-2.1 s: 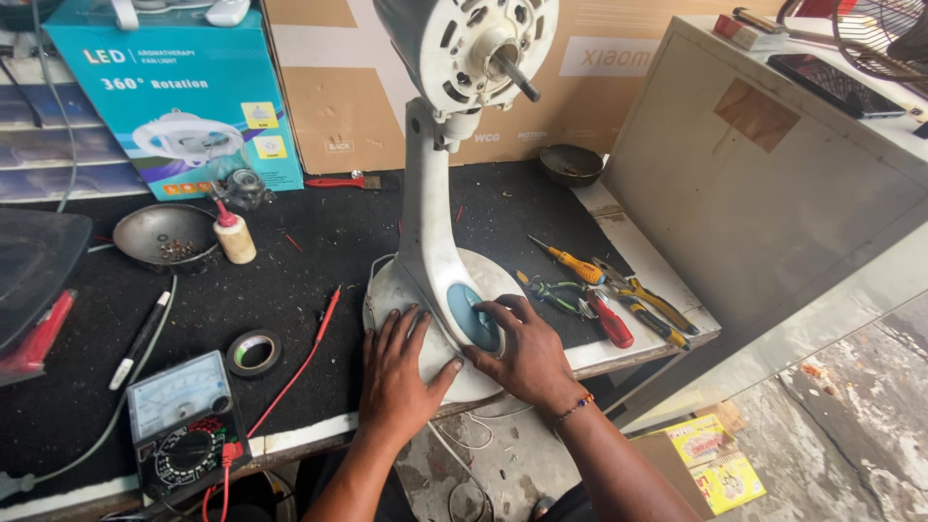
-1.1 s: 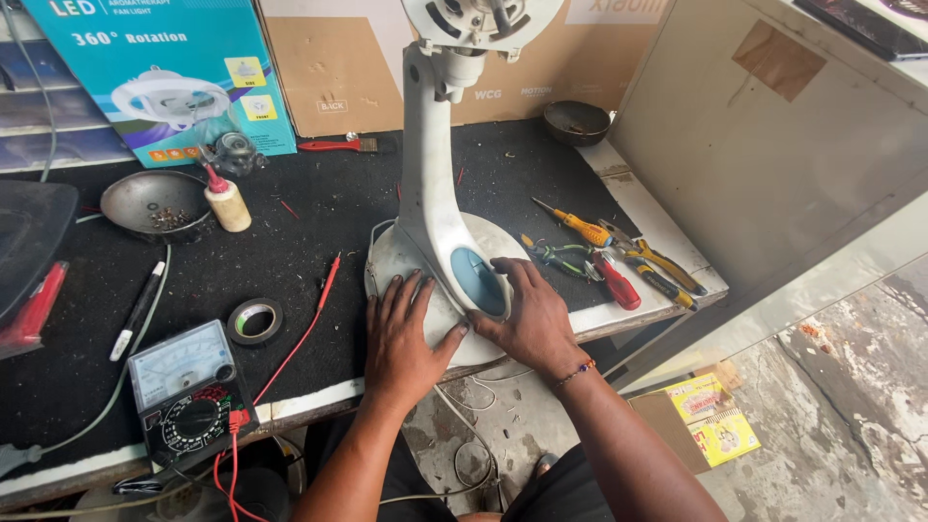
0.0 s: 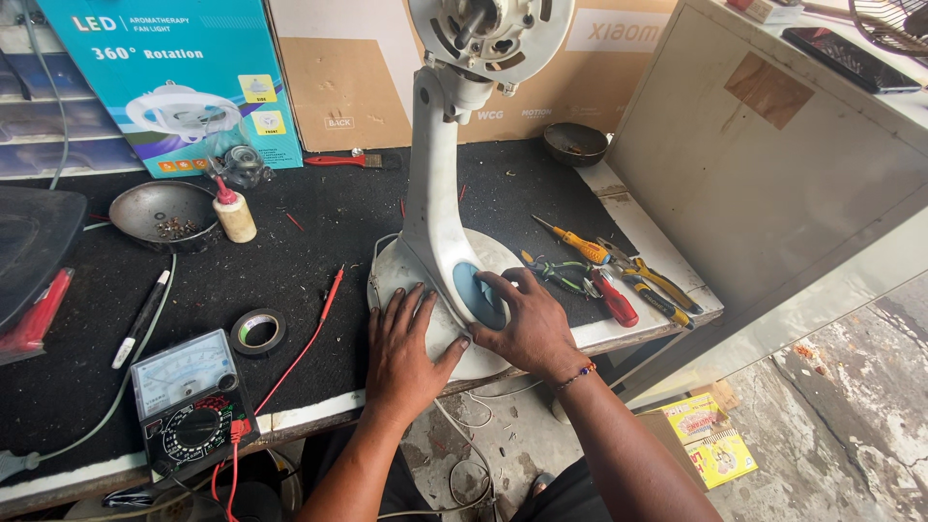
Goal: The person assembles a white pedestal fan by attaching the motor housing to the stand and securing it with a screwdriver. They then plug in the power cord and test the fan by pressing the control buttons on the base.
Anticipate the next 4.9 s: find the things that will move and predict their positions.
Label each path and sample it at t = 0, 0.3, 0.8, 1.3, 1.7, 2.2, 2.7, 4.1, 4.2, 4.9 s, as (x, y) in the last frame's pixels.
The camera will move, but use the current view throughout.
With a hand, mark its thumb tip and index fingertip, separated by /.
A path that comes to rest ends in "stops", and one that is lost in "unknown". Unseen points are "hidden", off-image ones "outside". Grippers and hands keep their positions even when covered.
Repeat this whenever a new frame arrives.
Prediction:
right hand: (469, 330)/(483, 273) (469, 330)/(483, 274) (470, 330)/(483, 274) (471, 330)/(483, 274) (468, 331)/(487, 268) (468, 330)/(480, 272) (466, 331)/(478, 276) (474, 334)/(502, 266) (478, 334)/(510, 272) (481, 334)/(513, 287)

